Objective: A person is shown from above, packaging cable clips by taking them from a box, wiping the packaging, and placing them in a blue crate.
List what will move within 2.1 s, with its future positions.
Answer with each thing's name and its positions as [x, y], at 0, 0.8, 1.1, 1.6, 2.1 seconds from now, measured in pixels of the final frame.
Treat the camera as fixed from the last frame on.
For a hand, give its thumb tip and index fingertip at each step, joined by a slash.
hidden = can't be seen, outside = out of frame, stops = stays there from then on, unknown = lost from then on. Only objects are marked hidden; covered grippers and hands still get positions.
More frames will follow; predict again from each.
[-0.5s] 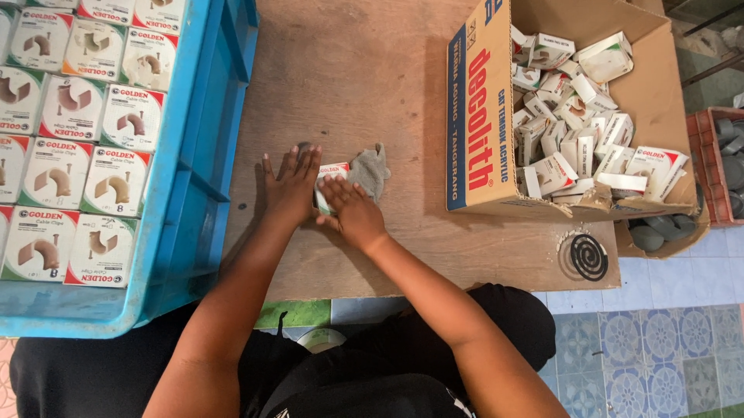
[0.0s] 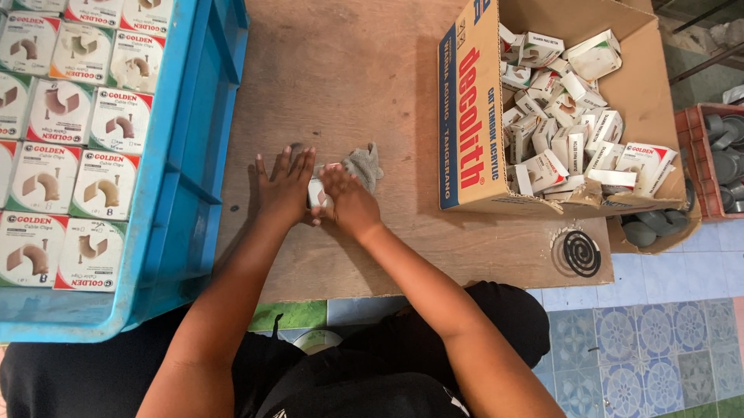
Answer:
right hand: [312, 211]/[321, 172] [324, 260]/[331, 207] [316, 224]/[327, 183] [310, 230]/[321, 189] [309, 247]/[308, 209]

